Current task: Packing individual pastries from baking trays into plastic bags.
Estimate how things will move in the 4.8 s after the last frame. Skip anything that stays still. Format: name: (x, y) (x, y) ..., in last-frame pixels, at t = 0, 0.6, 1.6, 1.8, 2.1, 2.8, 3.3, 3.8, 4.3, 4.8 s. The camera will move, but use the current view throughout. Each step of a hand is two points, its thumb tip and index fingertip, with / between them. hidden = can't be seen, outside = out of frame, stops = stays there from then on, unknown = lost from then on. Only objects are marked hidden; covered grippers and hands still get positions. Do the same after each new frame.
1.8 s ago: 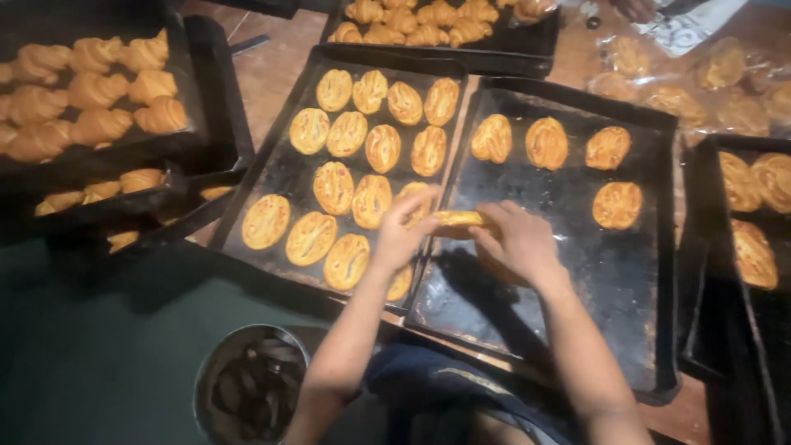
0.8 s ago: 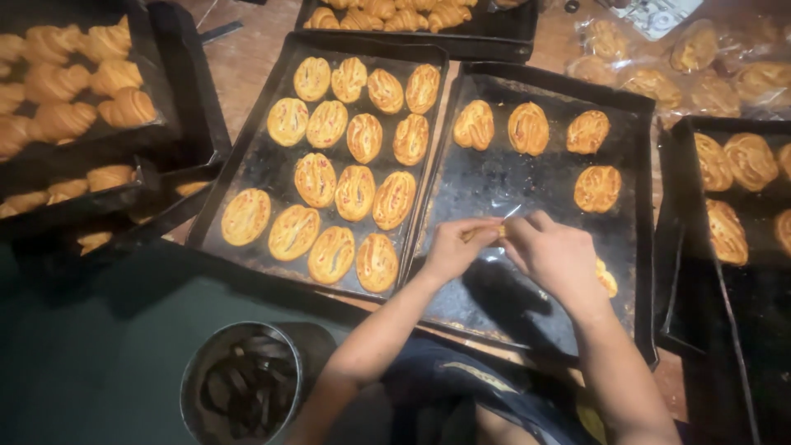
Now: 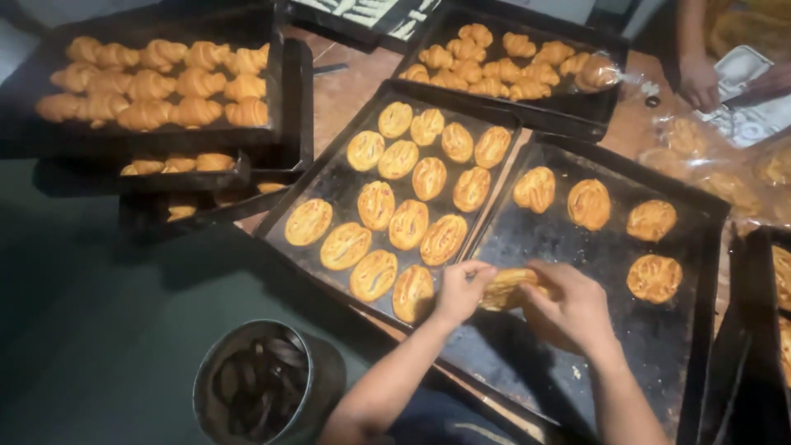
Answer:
oval golden pastry: (507, 287) (509, 256) (534, 268) (532, 268) (526, 245) (518, 270) (557, 260) (559, 262) (545, 261) (537, 269)
oval golden pastry with red flecks: (548, 326) hidden (590, 273) (560, 266) (549, 250) (512, 254) (547, 245) (546, 245) (545, 251) (532, 255)
left hand: (494, 271)/(496, 271) (498, 229)/(500, 240) (520, 235)/(541, 226) (525, 241)/(533, 227) (512, 240)/(529, 219) (516, 219)/(534, 213) (543, 275)/(529, 263) (538, 269)/(532, 263) (534, 257)/(527, 250) (531, 245)/(531, 245)
right hand: (523, 286)/(530, 263) (505, 262)/(523, 239) (608, 227)/(594, 220) (569, 221)/(562, 216) (572, 213)/(565, 215) (532, 224)/(539, 211) (617, 237)/(600, 227) (617, 240)/(605, 228) (580, 238)/(587, 228) (574, 244)/(584, 233)

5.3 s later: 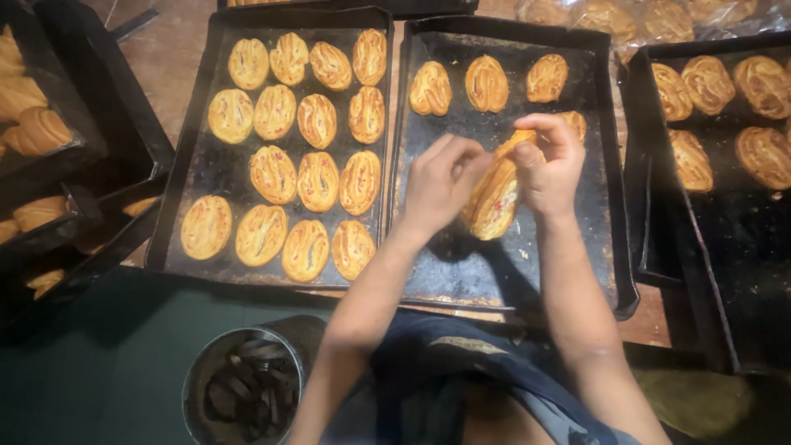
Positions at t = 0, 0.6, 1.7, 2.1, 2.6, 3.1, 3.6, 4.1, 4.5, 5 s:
oval golden pastry: (487, 188) (515, 163) (498, 156) (432, 129) (452, 161) (625, 286) (561, 262) (503, 218) (441, 200) (444, 174)
oval golden pastry with red flecks: (498, 195) (526, 174) (502, 173) (433, 140) (446, 165) (625, 264) (593, 258) (526, 214) (439, 181) (439, 146)
clear plastic bag: (469, 176) (469, 176) (469, 176) (469, 176) (469, 176) (469, 176) (602, 198) (538, 190) (420, 138) (423, 105)
left hand: (486, 156)/(481, 152) (462, 171)/(462, 172) (459, 174)/(450, 138) (436, 149)/(400, 110) (428, 156)/(403, 123) (486, 262)/(482, 215) (527, 235)/(528, 229) (520, 218)/(516, 214) (470, 208)/(472, 201) (477, 213)/(477, 210)
right hand: (520, 149)/(523, 125) (573, 121)/(562, 108) (542, 122)/(550, 103) (479, 151)/(495, 110) (469, 201)/(497, 158) (629, 303)/(654, 286) (562, 282)/(586, 258) (518, 247)/(542, 211) (463, 228)/(487, 197) (462, 190)/(491, 163)

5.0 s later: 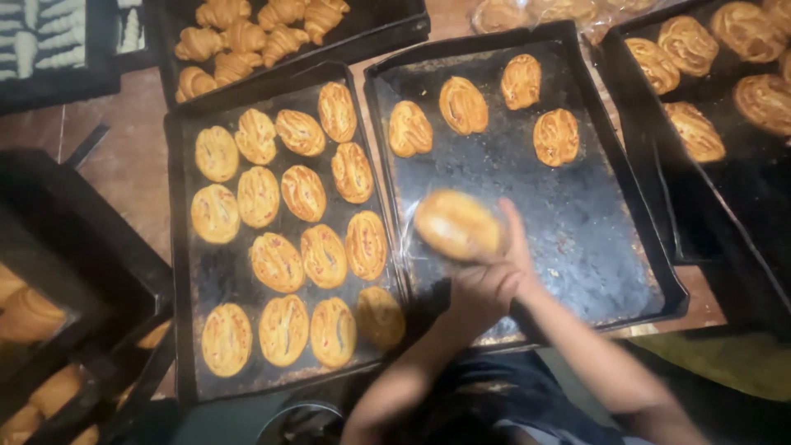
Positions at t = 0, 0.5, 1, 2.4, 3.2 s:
oval golden pastry with red flecks: (459, 227) hidden hidden outside outside
clear plastic bag: (447, 232) (523, 12) (595, 13) stops
left hand: (516, 277)/(515, 274) (498, 254)/(492, 243) (433, 244)/(442, 230) (552, 226)/(542, 182) (546, 296)/(549, 268)
right hand: (483, 238)/(504, 200) (533, 22)/(538, 17) (530, 177)/(536, 143) (644, 238)/(561, 197) (572, 147)/(583, 100)

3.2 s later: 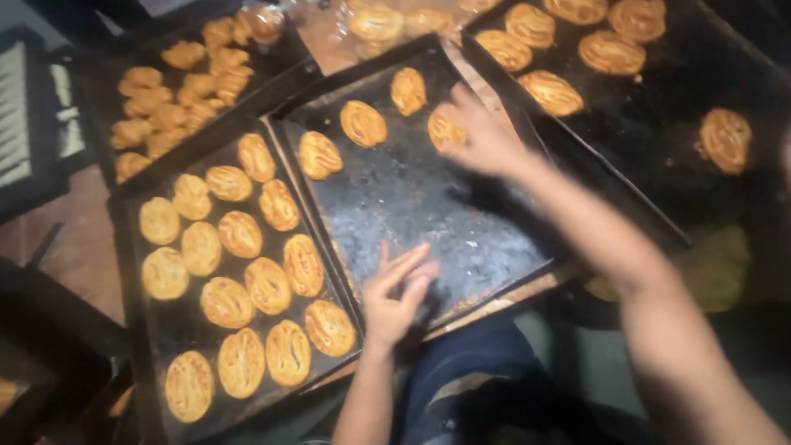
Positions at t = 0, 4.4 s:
left hand: (426, 280)/(425, 255) (334, 247)/(328, 241)
right hand: (447, 151)/(446, 111) (717, 62)/(718, 63)

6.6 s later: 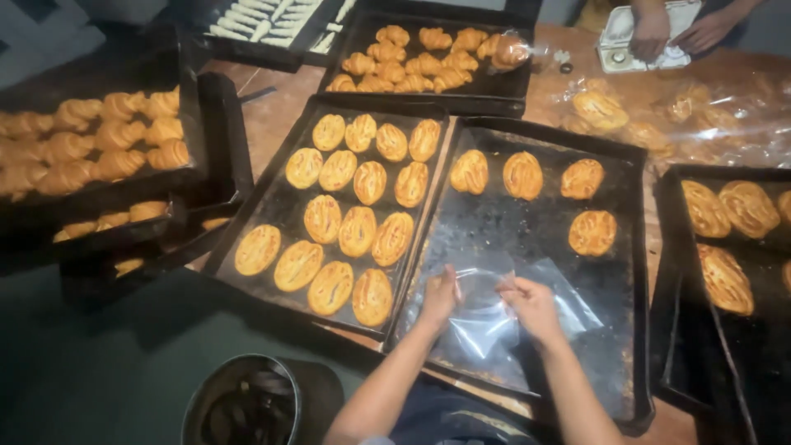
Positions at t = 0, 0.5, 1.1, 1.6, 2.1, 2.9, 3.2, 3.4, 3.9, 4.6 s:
clear plastic bag: (480, 315) (375, 307) (443, 289) (465, 296) (437, 302) (431, 306) (446, 268) (433, 257) (487, 262) (498, 246)
left hand: (452, 269)/(459, 295) (452, 280)/(449, 288) (439, 243)/(436, 249) (441, 249)/(436, 255) (470, 277)/(461, 260) (455, 264)/(455, 268) (453, 255)/(440, 275) (469, 255)/(457, 272) (525, 341)/(507, 342) (499, 318)/(501, 312)
right hand: (504, 295)/(499, 290) (426, 294)/(444, 244) (524, 245)/(517, 241) (555, 270)/(553, 276) (483, 275)/(487, 275) (460, 288)/(467, 282) (496, 271)/(504, 264) (476, 287)/(472, 280) (509, 240)/(505, 231) (505, 244)/(536, 223)

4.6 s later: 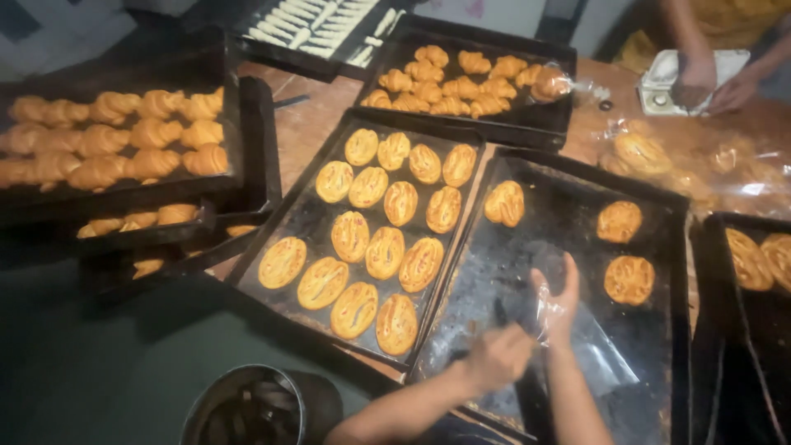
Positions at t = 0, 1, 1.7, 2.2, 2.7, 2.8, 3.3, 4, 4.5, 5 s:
clear plastic bag: (546, 290) (567, 325) (550, 283) (494, 339) (424, 306) stops
oval golden pastry: (323, 283) (323, 283) (323, 283) (323, 283) (323, 283) (323, 283) (288, 288) (340, 237) (351, 245) (328, 247)
oval golden pastry: (384, 252) (384, 252) (384, 252) (384, 252) (384, 252) (384, 252) (353, 254) (363, 236) (372, 245) (357, 247)
left hand: (524, 353)/(526, 348) (550, 397)/(543, 397) (521, 339)/(522, 330) (488, 317)/(479, 310) (423, 350)/(421, 334) (387, 331)/(381, 315) (324, 310)/(288, 278) (359, 274)/(359, 266) (374, 271)/(375, 266) (335, 251)/(336, 238)
right hand: (529, 273)/(561, 253) (557, 265)/(551, 283) (535, 276)/(559, 260) (491, 375)/(488, 357) (456, 378)/(449, 360) (441, 363)/(432, 343) (354, 301)/(349, 277) (392, 237)/(373, 231) (408, 245)/(387, 244) (382, 261)/(385, 234)

